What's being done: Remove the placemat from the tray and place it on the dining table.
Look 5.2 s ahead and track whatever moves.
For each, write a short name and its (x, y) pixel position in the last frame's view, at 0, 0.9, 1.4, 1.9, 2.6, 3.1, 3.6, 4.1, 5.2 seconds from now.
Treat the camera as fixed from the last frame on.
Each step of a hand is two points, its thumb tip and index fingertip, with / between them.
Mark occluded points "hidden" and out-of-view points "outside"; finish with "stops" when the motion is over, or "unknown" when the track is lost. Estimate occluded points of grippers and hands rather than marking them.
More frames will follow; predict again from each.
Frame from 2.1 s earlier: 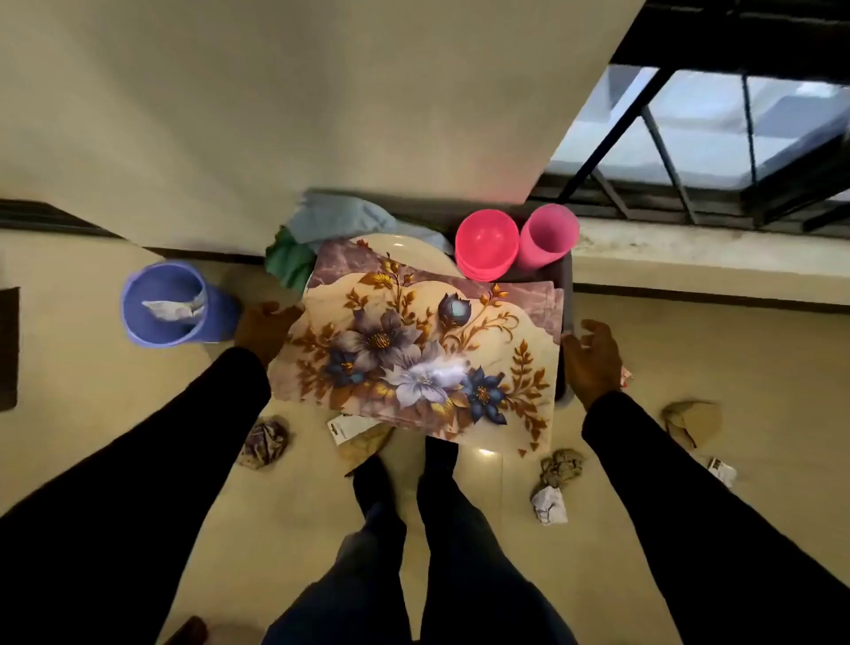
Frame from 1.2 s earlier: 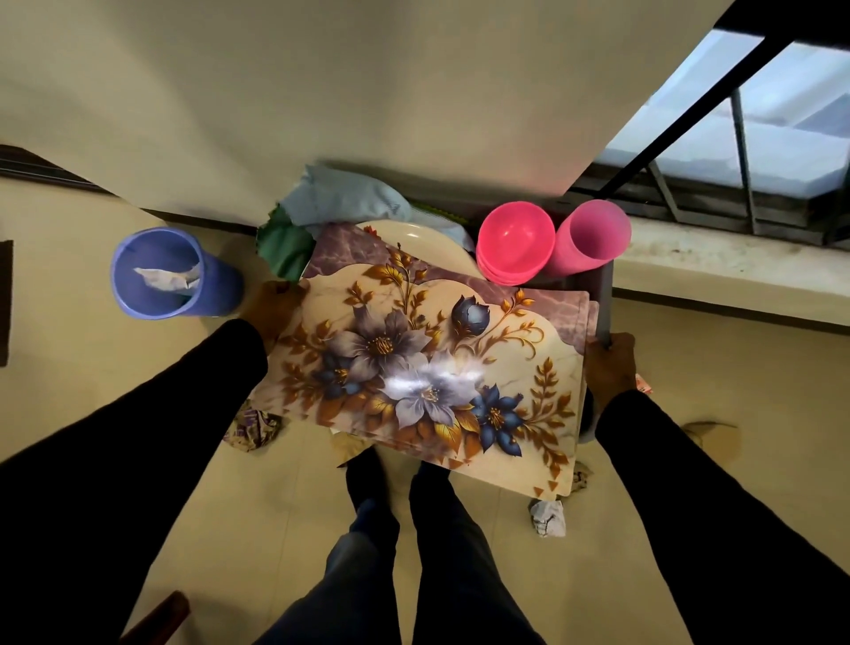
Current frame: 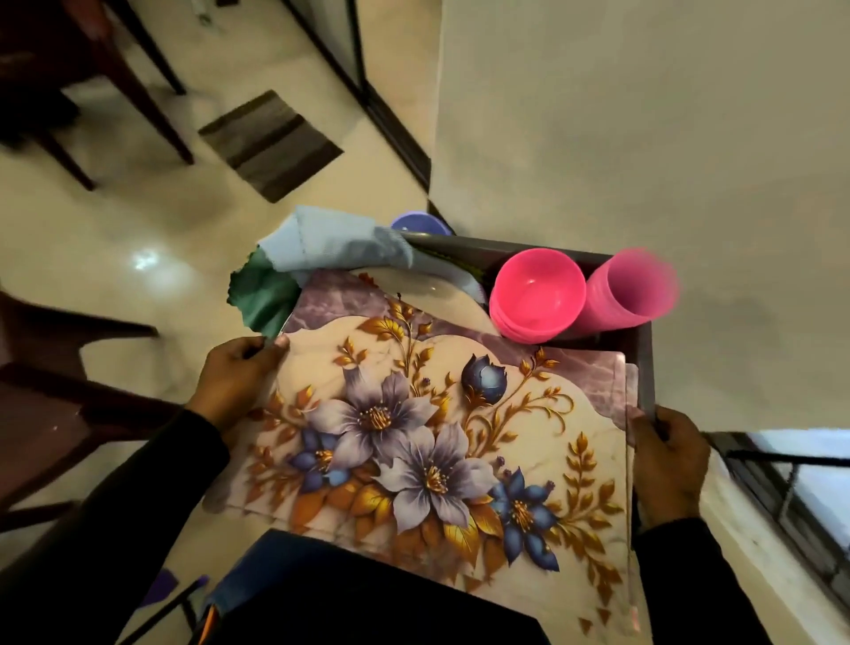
gray plastic tray with dishes: (458, 379) (27, 384) outside outside outside outside outside outside outside
stack of floral placemats: (432, 446) (99, 440) outside outside outside outside outside outside outside
left hand: (287, 335)/(284, 365) outside outside outside outside outside outside outside outside
right hand: (635, 411)/(633, 414) (240, 263)/(245, 274) (17, 188)/(23, 200) outside outside outside outside outside outside

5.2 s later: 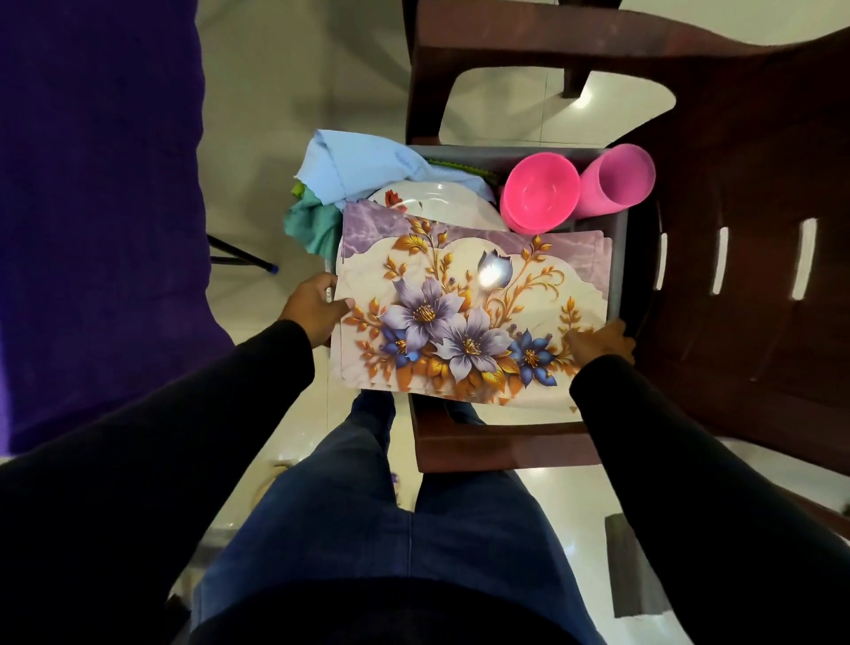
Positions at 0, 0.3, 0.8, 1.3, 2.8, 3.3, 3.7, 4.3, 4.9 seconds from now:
stack of floral placemats: (471, 313) (457, 299) (404, 333) (242, 348) outside outside outside outside outside
left hand: (349, 301)/(345, 292) (330, 295)/(332, 280) (243, 339)/(250, 321) (23, 412)/(22, 392) outside outside outside outside unknown
right hand: (569, 334)/(614, 328) (589, 325)/(618, 339) (571, 365)/(572, 363) (494, 317)/(479, 301) outside outside outside outside unknown

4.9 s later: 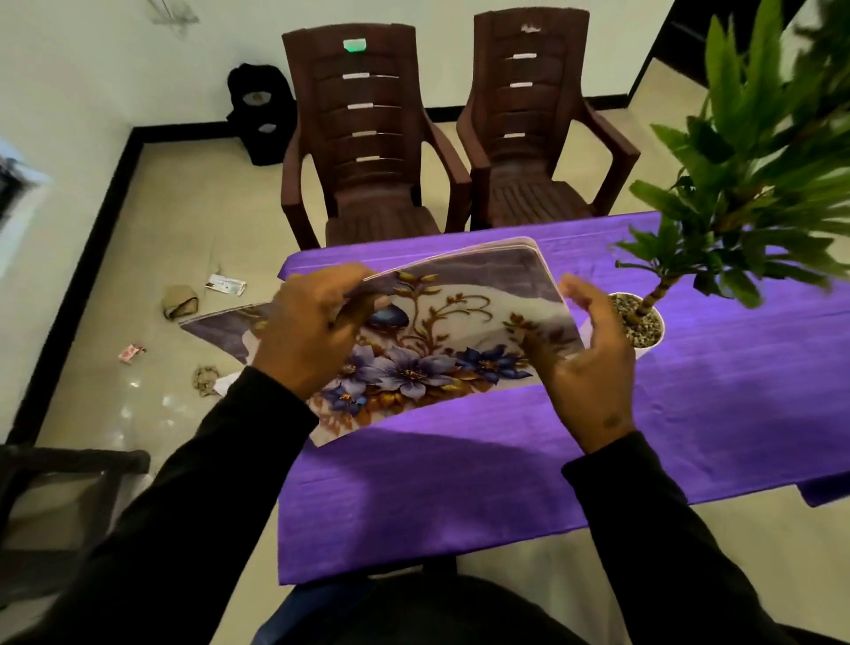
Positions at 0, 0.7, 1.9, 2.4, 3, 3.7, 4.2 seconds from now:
stack of floral placemats: (418, 339) (402, 242) (415, 338) (481, 350) (459, 439) (432, 439) (432, 438)
left hand: (383, 291)/(387, 282) (258, 276)/(263, 252) (300, 328)/(278, 307) (312, 426)/(308, 434) (335, 489)/(334, 490) (306, 493)/(299, 479) (298, 489)/(294, 473)
right hand: (520, 327)/(557, 288) (499, 303)/(513, 293) (506, 345)/(502, 321) (553, 381)/(555, 367) (531, 459)/(545, 455) (562, 474)/(568, 452) (553, 475)/(566, 446)

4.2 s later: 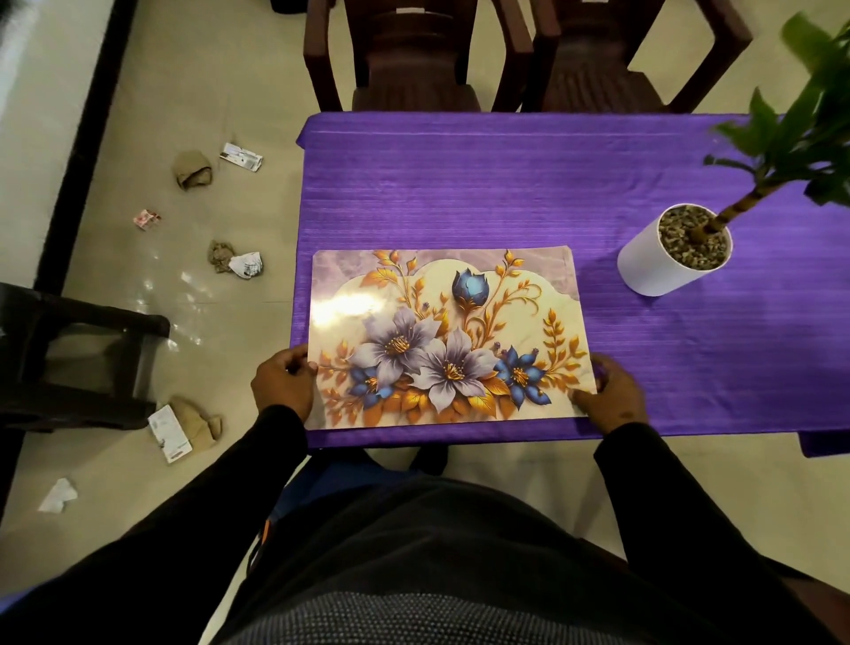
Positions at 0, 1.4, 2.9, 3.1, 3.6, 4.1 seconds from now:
stack of floral placemats: (449, 336) (446, 337) (441, 317) (429, 287) (418, 291) (487, 394)
left hand: (308, 365)/(306, 350) (294, 341)/(309, 339) (308, 330)/(313, 316) (286, 313)/(308, 305) (267, 305)/(275, 288) (363, 376)/(356, 354)
right hand: (567, 389)/(585, 363) (566, 392)/(585, 366) (587, 352)/(597, 355) (616, 311)/(584, 321) (570, 314)/(565, 310) (619, 430)/(617, 417)

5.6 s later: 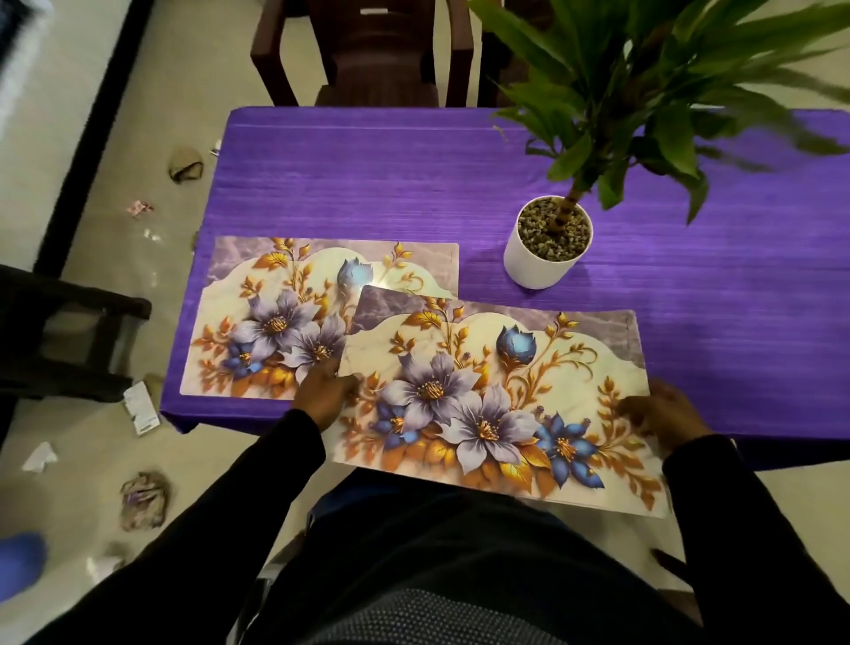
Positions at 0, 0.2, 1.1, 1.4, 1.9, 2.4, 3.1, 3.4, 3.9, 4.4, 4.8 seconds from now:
stack of floral placemats: (494, 399) (521, 400) (779, 369) (747, 353) (722, 351) (712, 346) (705, 337) (709, 335) stops
left hand: (357, 383)/(360, 379) (383, 384)/(384, 384) (630, 397)/(633, 382) (603, 372)/(592, 364) (587, 377)/(578, 373) (582, 367)/(571, 362) (583, 358)/(571, 353) (579, 358)/(567, 352) (587, 341)/(580, 346) (593, 348)/(582, 347) (590, 340)/(579, 341)
right hand: (617, 414)/(616, 396) (657, 411)/(656, 392) outside outside (822, 371)/(845, 335) (794, 362)/(831, 333) (789, 348)/(819, 325) (787, 362)/(843, 323) (777, 370)/(812, 340) (782, 367)/(817, 340) (784, 366)/(817, 341)

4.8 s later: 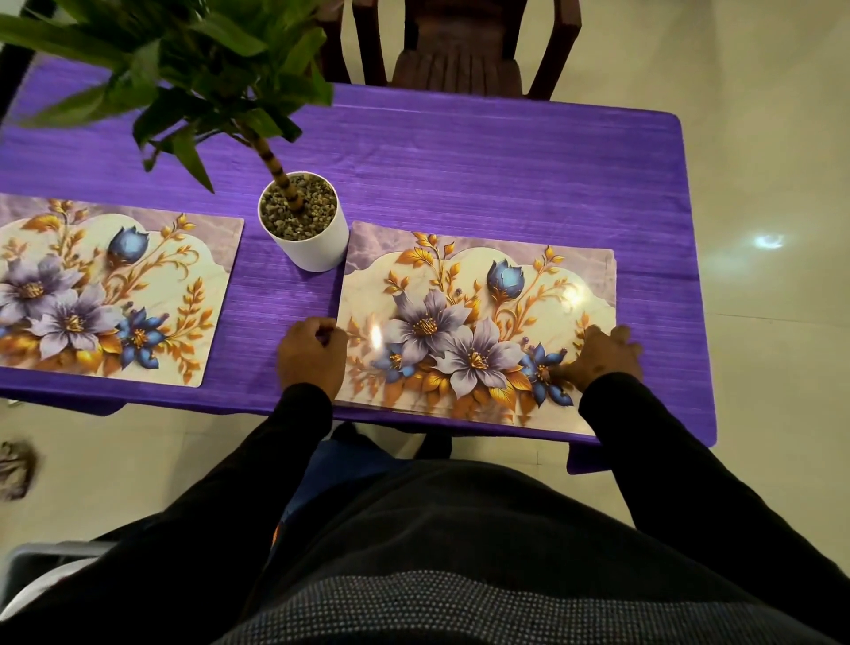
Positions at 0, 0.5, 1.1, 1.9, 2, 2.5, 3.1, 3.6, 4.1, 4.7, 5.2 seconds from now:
stack of floral placemats: (475, 328) (476, 326) (480, 297) (531, 311) (538, 301) (569, 288) (586, 299) (584, 298) (583, 292) (633, 249) (814, 243)
floral placemat: hidden (435, 397) (435, 397) (435, 397) (435, 397) (484, 375) (467, 363) (452, 360) (445, 356) (470, 342) (470, 342)
left hand: (333, 325)/(331, 326) (354, 308)/(351, 316) (359, 293)/(363, 281) (419, 300)/(423, 292) (416, 296)/(419, 287) (426, 322)/(422, 316) (515, 430)/(454, 373) (508, 417)/(455, 372) (508, 414)/(450, 369) (503, 339)/(453, 317) (608, 303)/(581, 293)
right hand: (553, 366)/(593, 343) (551, 365)/(593, 341) (596, 312)/(621, 321) (668, 316)/(675, 313) (687, 310)/(692, 308) (713, 303)/(712, 294) (714, 303)/(716, 289) (714, 298)/(717, 286) (717, 286)/(719, 277) (791, 257)/(788, 241) outside

